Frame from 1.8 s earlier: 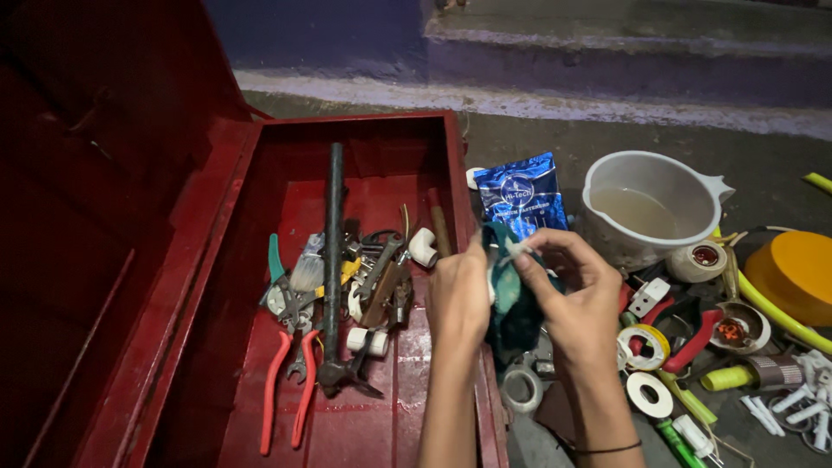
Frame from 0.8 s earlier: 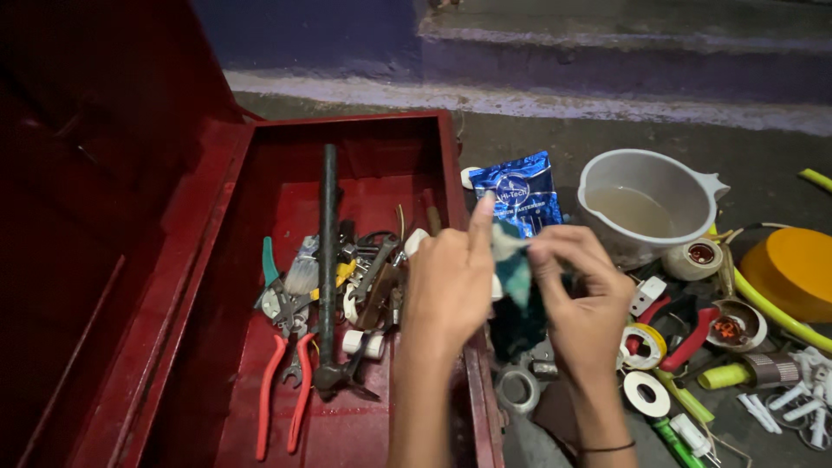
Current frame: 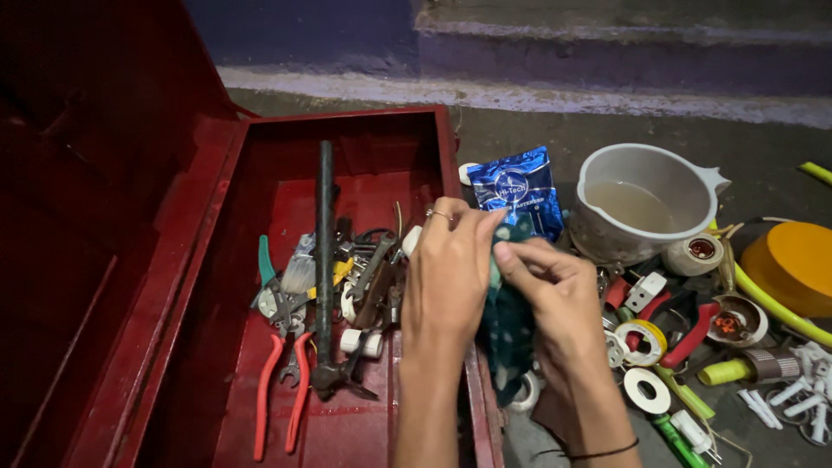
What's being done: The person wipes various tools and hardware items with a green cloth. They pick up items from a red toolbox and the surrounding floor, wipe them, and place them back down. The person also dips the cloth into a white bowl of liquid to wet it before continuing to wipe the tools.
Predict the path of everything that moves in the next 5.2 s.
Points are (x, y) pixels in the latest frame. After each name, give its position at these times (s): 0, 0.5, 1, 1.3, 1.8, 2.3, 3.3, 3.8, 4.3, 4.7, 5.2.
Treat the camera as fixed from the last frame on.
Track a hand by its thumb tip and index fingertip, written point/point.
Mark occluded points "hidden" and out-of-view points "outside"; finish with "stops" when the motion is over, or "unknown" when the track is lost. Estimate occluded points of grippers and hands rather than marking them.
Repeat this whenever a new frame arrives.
green patterned cloth: (508, 312) (487, 287) (496, 310) (499, 309) (581, 324) (589, 307) (599, 267) (605, 275) (621, 266) (594, 264) (617, 276)
white plastic pipe elbow: (477, 263) (465, 249) (494, 227) (446, 220) (405, 262) (375, 292) stops
small clear bottle with white cap: hidden hidden hidden hidden (509, 316) (495, 329) (527, 293) (549, 269) (552, 272) (387, 220) (354, 278)
left hand: (492, 216)/(492, 213) (448, 193)/(443, 243) (486, 201)/(493, 185) (432, 198)/(438, 197) (387, 248)/(347, 237) (541, 285)/(523, 265) (531, 234)/(560, 281) (524, 221)/(541, 285) (520, 207)/(541, 279) (367, 211)/(366, 230) (467, 197)/(454, 171)
right hand: (500, 254)/(494, 253) (481, 290)/(478, 264) (503, 241)/(491, 243) (523, 229)/(517, 232) (590, 270)/(626, 242) (583, 322)/(598, 272) (569, 279)/(608, 226) (578, 289)/(602, 235) (602, 286)/(602, 230) (578, 269)/(593, 229) (603, 263)/(625, 247)

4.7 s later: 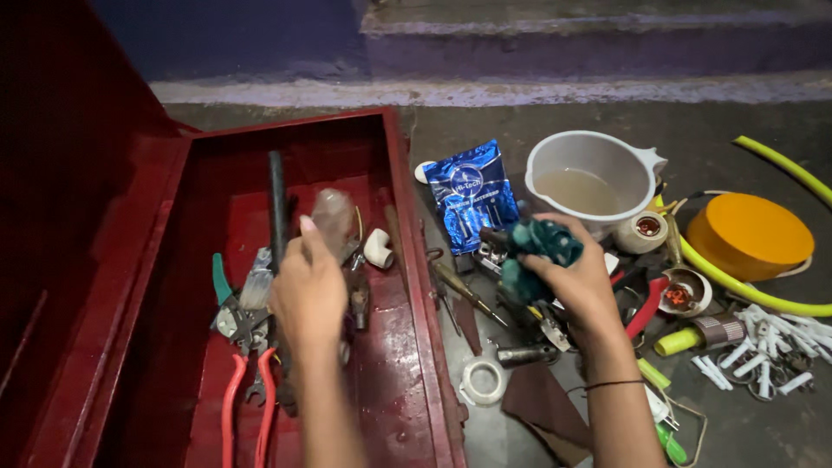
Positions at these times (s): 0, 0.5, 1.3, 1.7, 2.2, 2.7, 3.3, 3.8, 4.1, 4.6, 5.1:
green patterned cloth: (538, 256) (562, 265) (575, 275) (583, 276) (576, 279) (518, 268) (519, 270) (507, 301) (507, 281) (493, 284) (472, 275)
small clear bottle with white cap: (331, 230) (305, 294) stops
thin yellowish screwdriver: (464, 290) (464, 290) (483, 301) (489, 304) (484, 244) (467, 251) (465, 260) (457, 270) (440, 270) (422, 279) (458, 254)
left hand: (306, 223)/(312, 241) (406, 201)/(391, 175) (475, 287)/(473, 269) (472, 283)/(475, 273) (473, 251)/(469, 240) (452, 244)/(448, 247) (457, 254)/(448, 245) (443, 270)/(456, 253) (425, 269)/(425, 258) (411, 273)/(403, 270) (442, 267)/(432, 266)
right hand: (523, 262)/(535, 222) (548, 254)/(568, 236) (582, 245)/(588, 245) (591, 247)/(593, 248) (609, 235)/(579, 241) (497, 271)/(500, 246) (514, 282)/(500, 261) (483, 288)/(489, 277) (481, 290)/(487, 269) (465, 285)/(469, 264) (501, 246)/(483, 244)

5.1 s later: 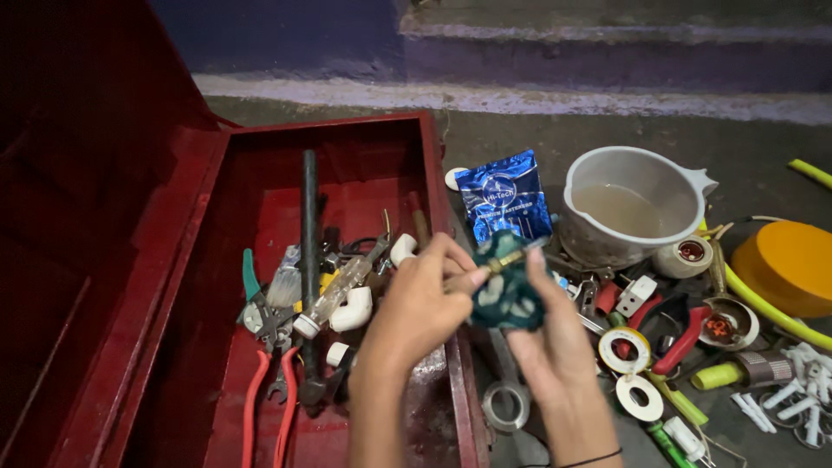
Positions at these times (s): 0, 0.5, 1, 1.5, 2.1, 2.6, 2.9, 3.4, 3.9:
green patterned cloth: (507, 286) (509, 299) (498, 297) (491, 312) (489, 310) (490, 316) (493, 314) (518, 317) (502, 316)
thin yellowish screwdriver: (495, 264) (497, 282) (465, 265) (489, 285) (477, 272) (469, 274) (482, 274) (518, 275) (531, 280)
left hand: (479, 277)/(468, 275) (473, 279)/(462, 299) (445, 282)/(443, 271) (469, 283)/(460, 300) (464, 279)/(455, 272) (468, 280)/(459, 273) (470, 279)/(471, 265) (485, 282)/(486, 266) (475, 267)/(476, 270)
right hand: (539, 257)/(520, 254) (525, 274)/(504, 266) (540, 259)/(515, 255) (502, 287)/(492, 275) (494, 275)/(484, 272) (514, 267)/(489, 269) (496, 270)/(483, 270) (548, 265)/(527, 267) (508, 283)/(497, 269)

